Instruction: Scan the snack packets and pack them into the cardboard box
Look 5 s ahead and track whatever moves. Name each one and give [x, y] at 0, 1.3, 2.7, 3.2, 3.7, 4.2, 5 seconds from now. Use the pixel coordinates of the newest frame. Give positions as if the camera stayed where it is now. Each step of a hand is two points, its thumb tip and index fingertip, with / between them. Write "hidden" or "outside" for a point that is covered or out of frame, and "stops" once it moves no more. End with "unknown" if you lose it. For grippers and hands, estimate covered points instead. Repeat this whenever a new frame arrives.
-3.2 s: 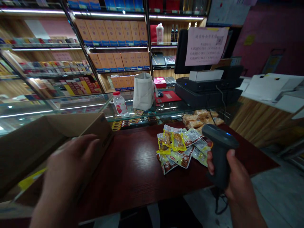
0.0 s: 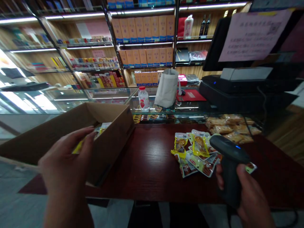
black handheld barcode scanner: [230, 165] [258, 172] [193, 173] [193, 174] [217, 167] [241, 165] [241, 166]
yellow-edged snack packet: [200, 144] [189, 137] [152, 149] [151, 149] [66, 118] [82, 142] [82, 142]
yellow-edged snack packet: [180, 144] [180, 144] [180, 144] [180, 144] [180, 144] [180, 144] [173, 141]
left hand: [94, 135]/[93, 128] [188, 140]/[181, 142] [153, 158]/[152, 158] [153, 159]/[152, 159] [70, 133]/[64, 129] [134, 144]/[132, 140] [173, 149]/[170, 149]
right hand: [236, 163]/[222, 165] [268, 171]/[243, 168] [199, 173]/[184, 183] [197, 175]/[183, 182] [223, 171]/[207, 175] [252, 167]/[232, 164] [251, 168]/[231, 168]

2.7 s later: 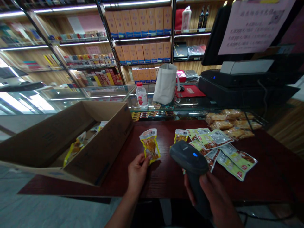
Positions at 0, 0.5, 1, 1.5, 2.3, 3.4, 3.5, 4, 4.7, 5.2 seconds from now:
black handheld barcode scanner: [194, 170] [193, 171] [218, 163] [242, 160] [242, 161] [198, 161] [197, 161] [195, 161] [195, 165] [211, 161]
yellow-edged snack packet: [151, 146] [150, 146] [57, 117] [77, 142] [77, 142] [77, 142] [77, 142] [77, 142] [77, 142] hidden
yellow-edged snack packet: [181, 137] [181, 137] [181, 137] [181, 137] [174, 138] [156, 142] [155, 142] [155, 142] [154, 143] [53, 119]
left hand: [152, 156]/[151, 156] [152, 156]/[152, 157] [62, 132]/[55, 128] [132, 143]/[130, 138] [172, 146]/[169, 146] [157, 150]/[155, 151] [157, 150]/[155, 151] [157, 150]/[155, 151] [157, 149]/[155, 151] [60, 134]/[58, 135]
right hand: [199, 170]/[184, 181] [197, 172]/[184, 179] [223, 167]/[208, 171] [254, 162]/[232, 160] [252, 163]/[231, 163] [203, 160]/[189, 171] [203, 160]/[189, 171] [200, 160]/[188, 172] [200, 163]/[189, 175] [218, 166]/[206, 171]

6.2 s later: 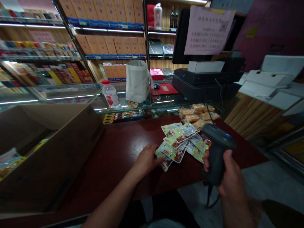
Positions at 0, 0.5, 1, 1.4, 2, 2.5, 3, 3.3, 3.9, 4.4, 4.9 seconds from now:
black handheld barcode scanner: [217, 149] [209, 149] [190, 151] [175, 147] [181, 146] [181, 147] [164, 168] [163, 169] [204, 153] [230, 150] [240, 152]
green and silver snack packet: [164, 158] [145, 155] [144, 153] [158, 163] [161, 162] [144, 151] [135, 146] [135, 145] [28, 139] [38, 144] [38, 144]
left hand: [164, 159]/[160, 148] [141, 162]/[137, 155] [139, 163]/[133, 159] [145, 180]/[147, 160] [151, 175]/[154, 169] [142, 163]/[138, 167] [132, 160]/[130, 164] [131, 160]/[128, 167] outside [154, 135]/[155, 135] [182, 139]/[178, 131]
right hand: [226, 149]/[209, 149] [216, 148]/[202, 147] [196, 152]/[184, 152] [166, 155]/[170, 152] [170, 153]/[172, 148] [178, 147]/[176, 149] [169, 168]/[157, 179] [169, 169]/[156, 179] [212, 154]/[197, 154] [245, 150]/[218, 147] [256, 153]/[226, 149]

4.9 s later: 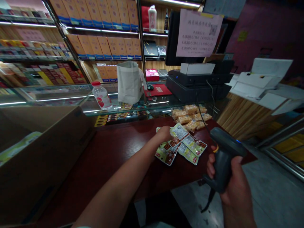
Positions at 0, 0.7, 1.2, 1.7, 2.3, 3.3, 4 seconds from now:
black handheld barcode scanner: [225, 154] [167, 162] [154, 166] [147, 171] [186, 158] [204, 159] [173, 167]
green and silver snack packet: [168, 141] [137, 144] [128, 146] [122, 147] hidden hidden hidden
green and silver snack packet: [161, 133] [161, 133] [161, 133] [161, 133] [161, 133] [154, 139] [133, 149]
left hand: [174, 141]/[171, 133] [135, 153]/[131, 156] [126, 155]/[122, 159] [118, 157]/[114, 161] unknown
right hand: [239, 155]/[213, 151] [172, 160]/[161, 173] [156, 165]/[149, 182] [149, 172]/[145, 187] [192, 157]/[180, 162] [212, 157]/[195, 160] [178, 164]/[165, 173]

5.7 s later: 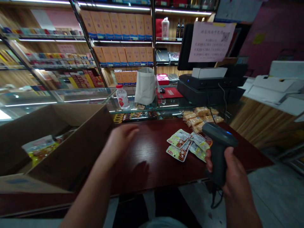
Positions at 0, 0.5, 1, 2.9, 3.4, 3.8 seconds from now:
black handheld barcode scanner: [219, 149] [226, 151] [204, 151] [215, 152] [222, 152] [207, 152]
green and silver snack packet: [179, 139] [178, 135] [162, 137] hidden hidden hidden
green and silver snack packet: [179, 151] [179, 151] [179, 151] [179, 151] [177, 147] [162, 142]
left hand: [148, 136]/[150, 135] [176, 144]/[170, 138] [161, 145]/[158, 144] unknown
right hand: [227, 146]/[210, 148] [235, 148]/[216, 153] [210, 147]/[196, 153] [221, 149]/[207, 153] [229, 150]/[213, 153] [212, 148]/[199, 155]

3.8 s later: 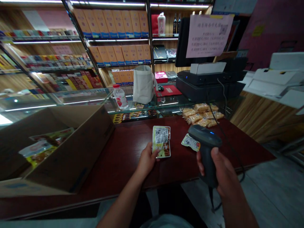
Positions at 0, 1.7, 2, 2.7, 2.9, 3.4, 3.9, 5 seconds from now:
black handheld barcode scanner: [207, 149] [206, 153] [229, 148] [248, 151] [237, 148] [216, 146] [187, 155] [183, 158]
green and silver snack packet: [161, 141] [56, 134] hidden hidden hidden hidden hidden hidden
green and silver snack packet: [201, 139] [201, 139] [201, 139] [189, 144] [161, 143] [149, 145] [156, 142] [123, 131]
green and silver snack packet: [190, 142] [190, 142] [190, 142] [177, 138] [154, 139] [138, 144] stops
left hand: [161, 149]/[159, 146] [49, 128]/[37, 137] [132, 125]/[131, 121] [183, 154]/[193, 147] [153, 152]/[164, 151] [149, 151]/[141, 146] [150, 149]/[151, 151] [122, 141]/[122, 140]
right hand: [212, 145]/[198, 153] [211, 150]/[198, 154] [239, 146]/[219, 149] [259, 150]/[236, 147] [246, 146]/[225, 144] [223, 144]/[209, 145] [191, 153]/[180, 165] [186, 156]/[175, 163]

